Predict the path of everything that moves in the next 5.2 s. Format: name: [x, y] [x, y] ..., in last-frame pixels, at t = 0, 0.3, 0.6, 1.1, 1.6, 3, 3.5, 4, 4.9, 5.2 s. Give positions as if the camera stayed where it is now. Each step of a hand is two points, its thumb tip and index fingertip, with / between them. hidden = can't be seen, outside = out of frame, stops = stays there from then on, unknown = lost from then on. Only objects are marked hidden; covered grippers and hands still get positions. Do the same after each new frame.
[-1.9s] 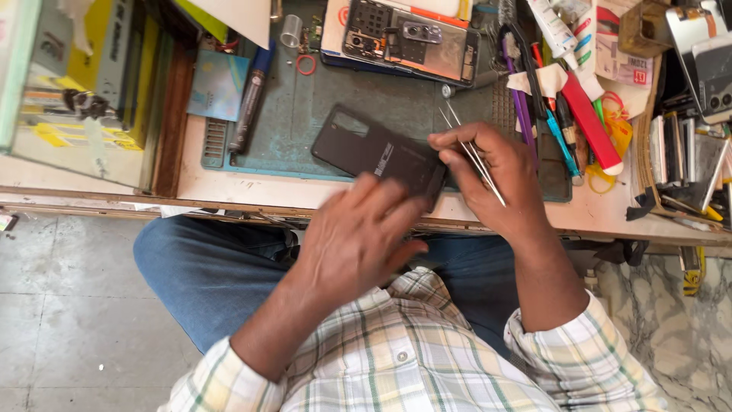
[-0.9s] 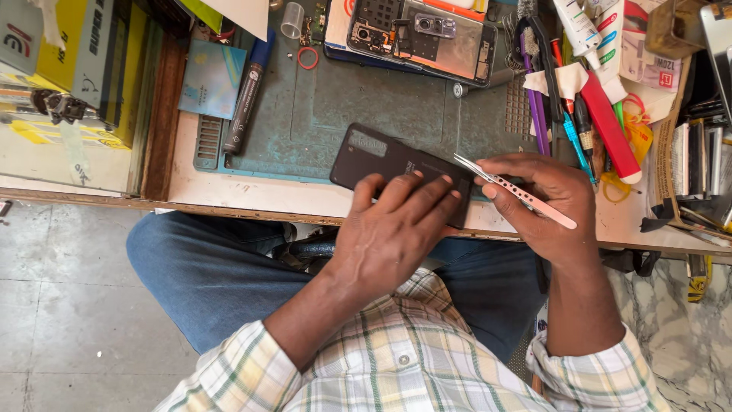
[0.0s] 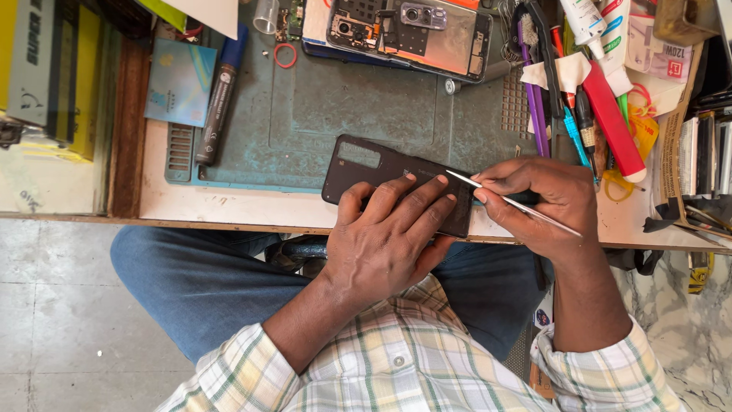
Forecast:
metal tweezers: [514, 204] [506, 207] [516, 209] [498, 209] [507, 208] [507, 209] [565, 210] [527, 213] [537, 213] [525, 216]
left hand: [450, 237]/[449, 196] [451, 237]/[450, 197] [448, 238]/[447, 197] [447, 239]/[445, 197] [446, 239]/[444, 198] [456, 250]/[444, 195] [442, 256]/[420, 243] [432, 252]/[434, 194] stops
right hand: [479, 194]/[492, 190] [473, 195]/[486, 190] [478, 192]/[496, 194] [466, 197]/[479, 193] [472, 193]/[486, 191] [470, 197]/[487, 194] [526, 212]/[533, 199] [489, 196]/[498, 189] [492, 198]/[502, 193] [486, 198]/[501, 198]

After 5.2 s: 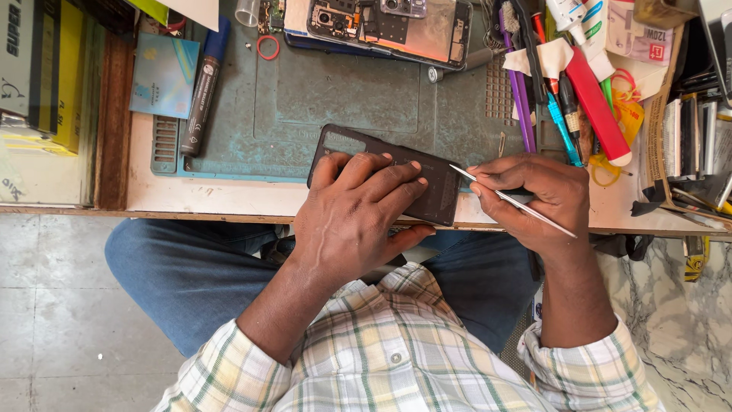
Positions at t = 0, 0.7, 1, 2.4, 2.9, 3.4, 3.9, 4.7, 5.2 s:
metal tweezers: [512, 201] [513, 198] [507, 200] [500, 196] [501, 197] [487, 195] [489, 195] [476, 186] [482, 189]
left hand: [425, 237]/[420, 182] [424, 237]/[418, 182] [426, 236]/[419, 181] [428, 139]/[427, 134] [398, 246]/[391, 194] [400, 237]/[400, 191] stops
right hand: [474, 185]/[488, 184] [474, 183]/[486, 183] [468, 184]/[480, 181] [467, 186]/[477, 173] [463, 183]/[472, 178] [451, 181]/[462, 177] [450, 180]/[462, 178] [440, 178]/[453, 173] [443, 178]/[455, 174]

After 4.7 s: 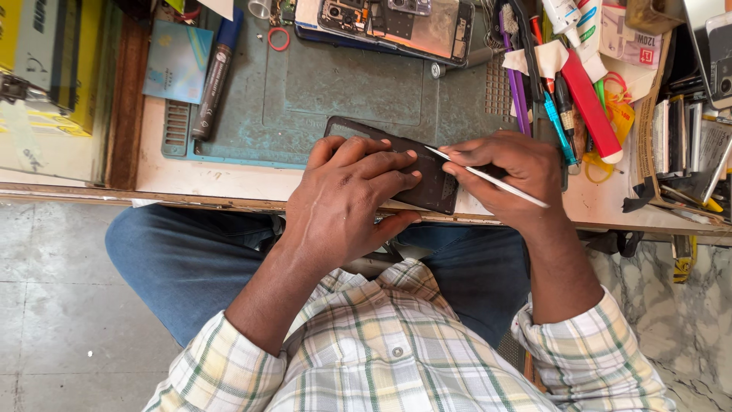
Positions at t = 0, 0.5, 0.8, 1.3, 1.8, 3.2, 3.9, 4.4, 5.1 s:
black phone back cover: [388, 164] [388, 164] [388, 162] [389, 162] [388, 163] [393, 164] [399, 160] [396, 176] [395, 174]
metal tweezers: [486, 176] [492, 179] [503, 180] [497, 178] [494, 179] [501, 188] [503, 181] [505, 179] [496, 190]
left hand: [413, 222]/[412, 178] [412, 223]/[412, 176] [414, 222]/[413, 176] [413, 221]/[412, 176] [414, 222]/[413, 178] [439, 142]/[435, 139] [422, 211]/[394, 174] [400, 219]/[404, 181] [409, 218]/[406, 179]
right hand: [452, 168]/[464, 163] [454, 168]/[466, 164] [459, 164]/[471, 161] [452, 165]/[465, 161] [451, 166]/[463, 160] [460, 170]/[478, 163] [461, 168]/[477, 159] [474, 177]/[476, 159] [465, 183]/[471, 174]

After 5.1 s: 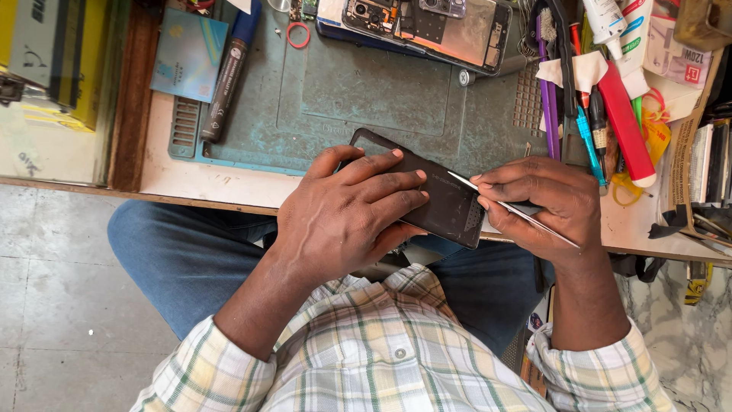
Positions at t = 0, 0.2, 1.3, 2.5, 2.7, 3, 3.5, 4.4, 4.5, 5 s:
metal tweezers: [514, 209] [507, 211] [518, 208] [532, 208] [520, 218] [520, 216] [519, 216] [497, 202] stops
left hand: [421, 234]/[420, 193] [418, 238]/[422, 196] [417, 238]/[417, 198] [428, 200]/[423, 175] [435, 167]/[430, 165] [450, 169]/[444, 161] [409, 216]/[392, 203] [395, 227]/[391, 180] stops
right hand: [481, 200]/[489, 191] [478, 200]/[485, 191] [479, 198]/[487, 190] [497, 201]/[507, 188] [481, 203]/[493, 194] [479, 203]/[490, 194] [483, 203]/[494, 194] [460, 188]/[467, 182] stops

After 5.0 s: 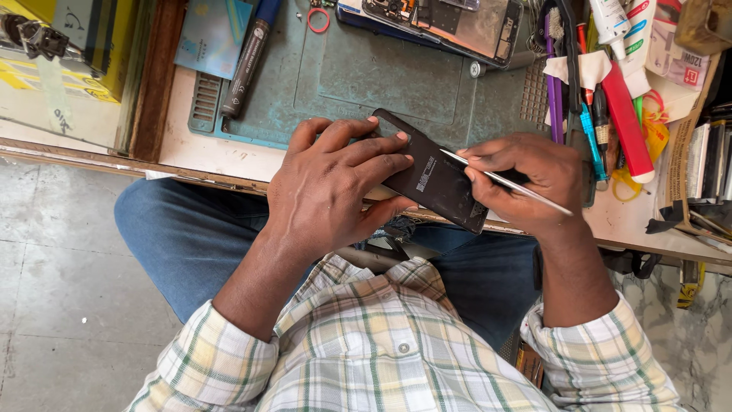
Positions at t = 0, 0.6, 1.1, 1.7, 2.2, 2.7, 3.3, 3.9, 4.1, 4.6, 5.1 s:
metal tweezers: [507, 182] [492, 179] [491, 175] [498, 174] [483, 171] [487, 168] [481, 173] [482, 173] [479, 172] [485, 167] [483, 165]
left hand: [410, 206]/[403, 161] [410, 205]/[402, 161] [410, 204]/[401, 158] [409, 204]/[400, 160] [409, 204]/[400, 159] [413, 208]/[398, 158] [415, 128]/[411, 127] [390, 240]/[367, 202] [395, 219]/[393, 158] [397, 209]/[390, 161] [398, 203]/[390, 162]
right hand: [467, 170]/[475, 162] [459, 167]/[466, 159] [459, 167]/[465, 157] [455, 163]/[462, 154] [443, 159]/[447, 146] [447, 157]/[457, 151] [445, 154]/[458, 150] [442, 159]/[456, 153] [437, 158]/[448, 151] [437, 152]/[446, 147] [435, 151]/[447, 148]

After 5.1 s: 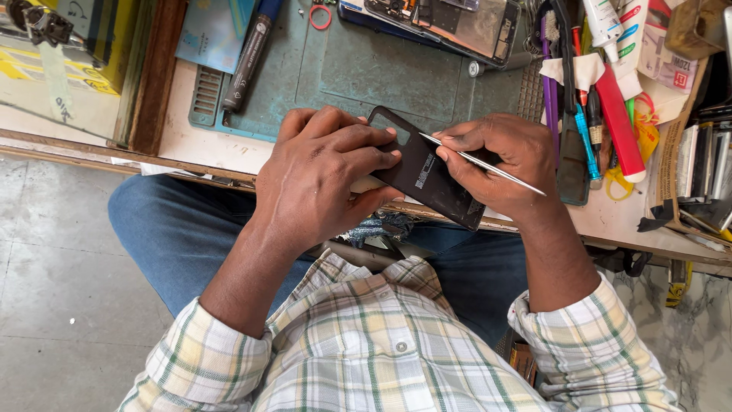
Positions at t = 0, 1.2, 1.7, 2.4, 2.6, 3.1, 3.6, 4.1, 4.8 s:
metal tweezers: [483, 164] [479, 167] [481, 167] [478, 165] [481, 167] [477, 166] [476, 168] [470, 171] [505, 252]
left hand: [398, 200]/[391, 159] [396, 199]/[389, 159] [396, 200]/[388, 160] [397, 200]/[387, 158] [397, 200]/[388, 158] [398, 200]/[389, 159] [396, 198]/[389, 158] [396, 198]/[389, 157] [423, 244]/[415, 197]
right hand: [436, 149]/[447, 146] [433, 150]/[444, 146] [433, 152]/[443, 145] [436, 147]/[450, 145] [436, 150]/[451, 146] [435, 151]/[449, 145] [434, 155]/[449, 147] [433, 151]/[443, 147] [458, 227]/[476, 215]

